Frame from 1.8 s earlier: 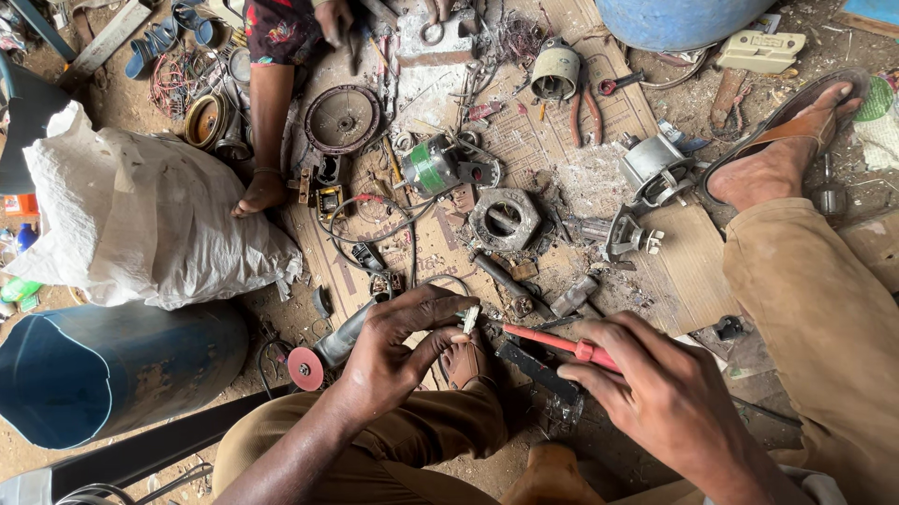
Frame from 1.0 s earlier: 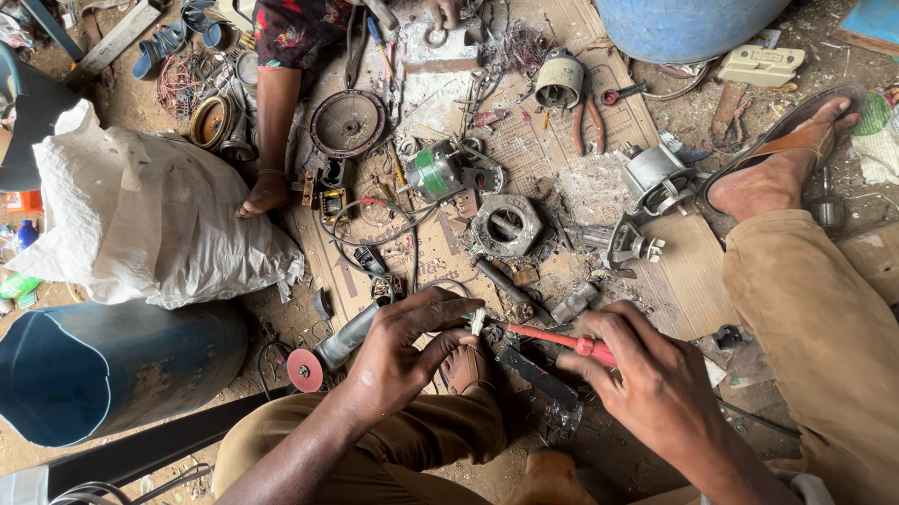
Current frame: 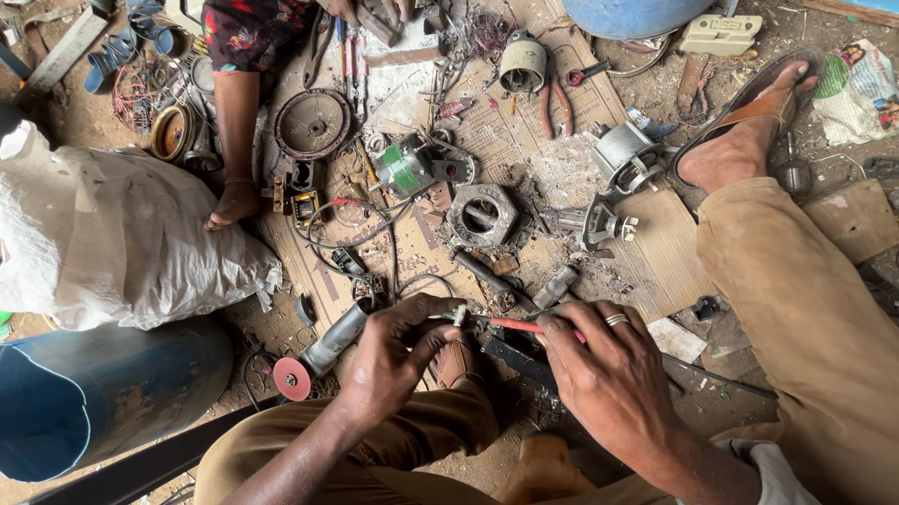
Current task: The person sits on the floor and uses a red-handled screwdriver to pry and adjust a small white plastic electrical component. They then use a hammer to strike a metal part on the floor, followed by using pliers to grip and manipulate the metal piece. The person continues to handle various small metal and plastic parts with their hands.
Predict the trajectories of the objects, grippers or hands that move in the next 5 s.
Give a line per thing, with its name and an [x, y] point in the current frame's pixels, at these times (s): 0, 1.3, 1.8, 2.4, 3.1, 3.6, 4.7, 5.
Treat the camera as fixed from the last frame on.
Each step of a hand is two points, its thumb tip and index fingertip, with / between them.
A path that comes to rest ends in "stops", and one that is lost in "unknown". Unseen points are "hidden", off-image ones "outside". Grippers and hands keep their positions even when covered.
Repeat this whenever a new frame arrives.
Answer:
red-handled screwdriver: [555, 331] [543, 343] [557, 339] [547, 327] [544, 347] [567, 320] [560, 356] [562, 366]
small white plastic component: [459, 316] [471, 328] [473, 323] [485, 315] [495, 340] [531, 307] hidden hidden
small metal terminal: hidden hidden hidden hidden hidden [482, 325] [502, 349] [501, 349]
left hand: [454, 331]/[430, 294] [466, 345]/[472, 321] [470, 343]/[474, 317] [471, 344]/[470, 326] [482, 334]/[492, 325] [472, 323]/[490, 328] [486, 360]/[496, 343] [486, 355]/[496, 340]
right hand: [552, 345]/[550, 318] [562, 360]/[552, 337] [558, 351]/[542, 321] [547, 324]/[542, 311] [506, 355]/[507, 332] [542, 311]/[538, 303] [517, 360]/[515, 341] [518, 360]/[520, 341]

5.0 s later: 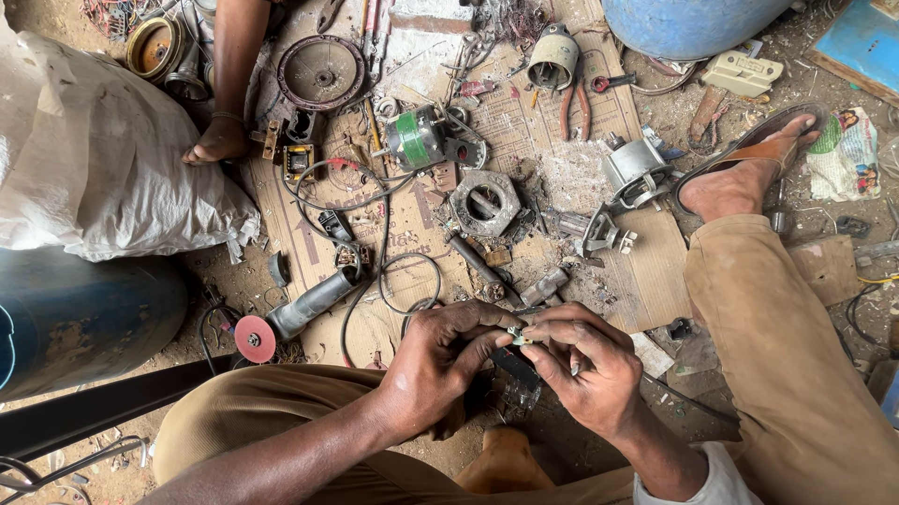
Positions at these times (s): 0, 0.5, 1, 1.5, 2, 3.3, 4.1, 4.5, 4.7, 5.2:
red-handled screwdriver: [575, 359] [577, 343] outside outside outside [599, 328] [563, 271] stops
small metal terminal: [517, 335] [519, 343] [700, 348] hidden hidden hidden hidden hidden hidden hidden
metal hammer: [552, 296] [552, 296] [552, 296] [552, 296] [552, 296] [552, 296] [552, 296] [552, 296] [562, 319] [520, 296]
small metal part with prongs: hidden hidden hidden hidden hidden [394, 372] [395, 266] [387, 253] [394, 215] [417, 212]
left hand: [505, 339]/[515, 326] [509, 336]/[522, 342] [549, 360]/[539, 341] [557, 412]/[559, 357] outside [311, 425]/[333, 350] [384, 295]/[391, 244] [460, 274]/[464, 243] [455, 240]/[449, 210] [472, 238]/[464, 208]
right hand: [529, 349]/[535, 330] [534, 340]/[534, 335] [720, 372]/[722, 372] outside outside [620, 263]/[632, 246] [452, 298]/[460, 264] [520, 283]/[530, 268] [575, 343]/[592, 327] [532, 332]/[546, 323]

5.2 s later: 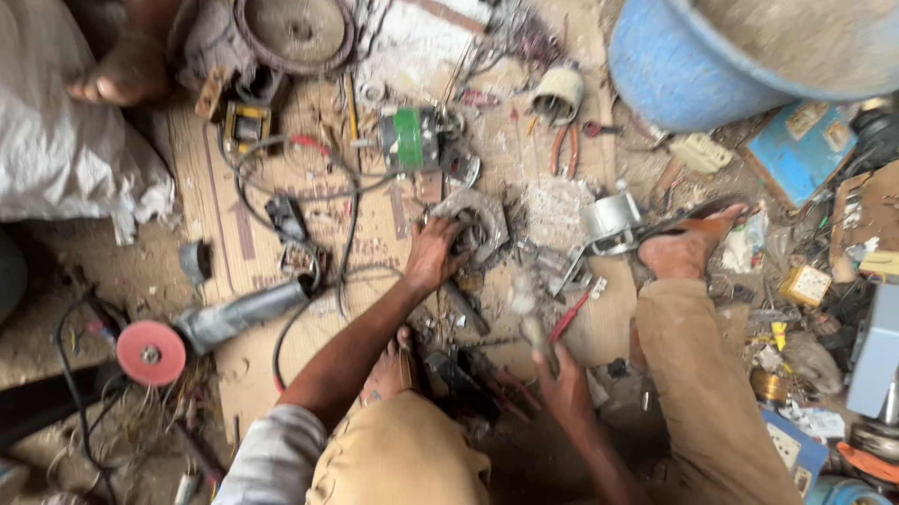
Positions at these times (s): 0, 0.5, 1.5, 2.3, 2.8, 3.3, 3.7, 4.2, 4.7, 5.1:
metal hammer: [532, 323] [506, 260] [546, 278] [519, 247] [563, 275] [552, 297] [538, 293] [522, 262] [531, 248] [515, 262]
left hand: [469, 253]/[465, 222] [465, 257]/[453, 203] [463, 236]/[475, 232] [425, 244]/[423, 214] [448, 246]/[473, 206] [459, 214]/[458, 203] [458, 222]/[457, 226] [460, 236]/[457, 231] [409, 249]/[398, 231] [406, 254]/[391, 234]
right hand: [537, 357]/[544, 347] [510, 286]/[518, 284] [550, 310]/[550, 318] [526, 284]/[536, 281] [566, 309]/[562, 323] [557, 330]/[555, 339] [545, 325]/[547, 338] [529, 295]/[532, 295] [540, 281]/[540, 292] [523, 285]/[528, 296]

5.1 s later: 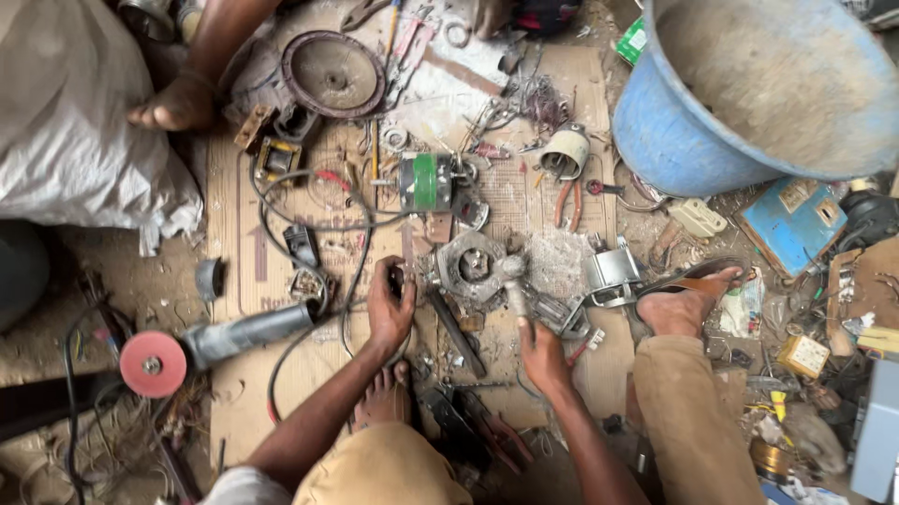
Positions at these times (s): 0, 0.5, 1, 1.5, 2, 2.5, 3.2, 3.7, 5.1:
metal hammer: [515, 293] [528, 293] [544, 307] [507, 298] [495, 288] [522, 295] [534, 285] [557, 282] [519, 357]
left hand: [411, 274]/[399, 253] [461, 275]/[473, 235] [468, 270]/[470, 243] [453, 281]/[450, 255] [448, 275]/[445, 248] [451, 259]/[459, 243] [399, 263]/[407, 240] [391, 263]/[397, 243] [486, 263]/[487, 251]
right hand: [520, 317]/[523, 328] [526, 322]/[518, 339] [545, 340]/[540, 362] [514, 331]/[516, 349] [501, 319]/[501, 334] [526, 327]/[523, 347] [526, 313]/[523, 321] [550, 311]/[541, 314] [526, 382]/[537, 385]

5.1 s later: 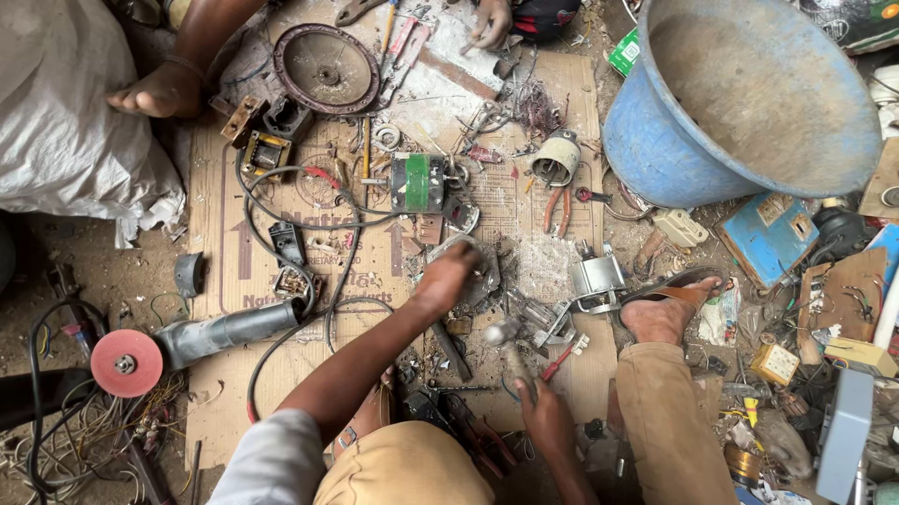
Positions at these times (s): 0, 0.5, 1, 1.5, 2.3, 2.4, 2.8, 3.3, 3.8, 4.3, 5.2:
metal hammer: [513, 356] [525, 339] stops
small metal part with prongs: [472, 258] [497, 339] [512, 357] [512, 357] [510, 355] [510, 356] [506, 355] [503, 358] [503, 362] [505, 364] [505, 375]
left hand: [482, 264]/[483, 253] [479, 346]/[487, 318] [495, 353]/[511, 341] [495, 349]/[514, 342] [497, 366]/[517, 333] [495, 369]/[517, 336] [493, 375]/[511, 339] [484, 379]/[510, 341] [483, 381]/[503, 344] [483, 381]/[502, 340] [484, 391]/[504, 355]
right hand: [519, 383]/[528, 386] [504, 384]/[538, 332] [506, 379]/[514, 334] [503, 378]/[518, 336] [510, 380]/[523, 361] [506, 384]/[524, 366] [505, 385]/[514, 369] [496, 384]/[523, 345] [498, 386]/[515, 346] [508, 385]/[510, 351] [516, 393]/[510, 374]

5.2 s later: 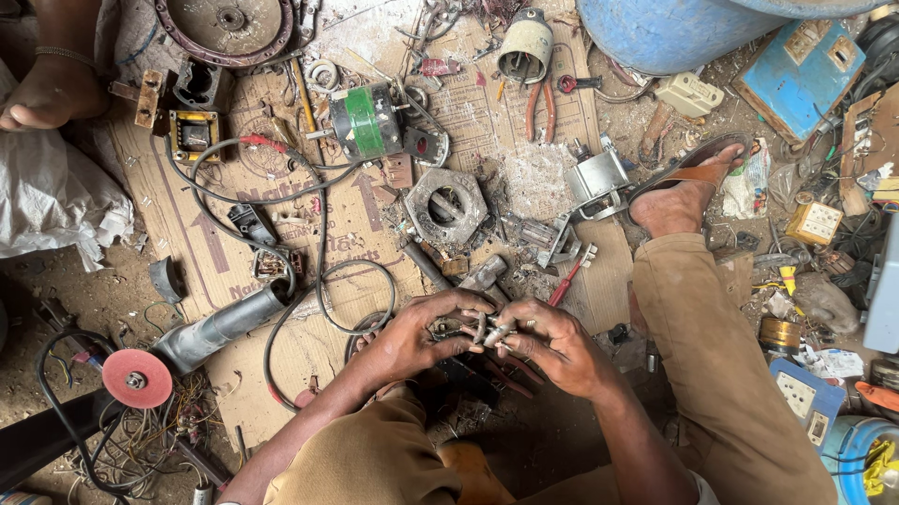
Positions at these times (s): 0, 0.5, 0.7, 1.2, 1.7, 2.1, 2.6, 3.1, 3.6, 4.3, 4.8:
metal hammer: [496, 293] [496, 293] [496, 293] [496, 293] [496, 293] [496, 293] [496, 303] [476, 271] [460, 260] [539, 208] [503, 236]
small metal part with prongs: [490, 332] [487, 330] [486, 327] [486, 332] [482, 312] [445, 216] [437, 211] stops
left hand: [473, 351]/[488, 308] [477, 348]/[495, 312] [471, 347]/[492, 300] [476, 355]/[498, 313] [476, 339]/[489, 301] [449, 233]/[444, 200] [427, 247]/[403, 204] [374, 276]/[344, 249] [364, 287]/[340, 258] stops
right hand: [509, 344]/[500, 326] [514, 364]/[509, 341] [504, 356]/[509, 337] [513, 359]/[516, 339] [498, 323]/[508, 291] [519, 302]/[522, 288] [531, 340]/[551, 315] [526, 291]/[520, 294] [533, 278]/[529, 295] [561, 259]/[565, 281] [558, 252]/[564, 288]

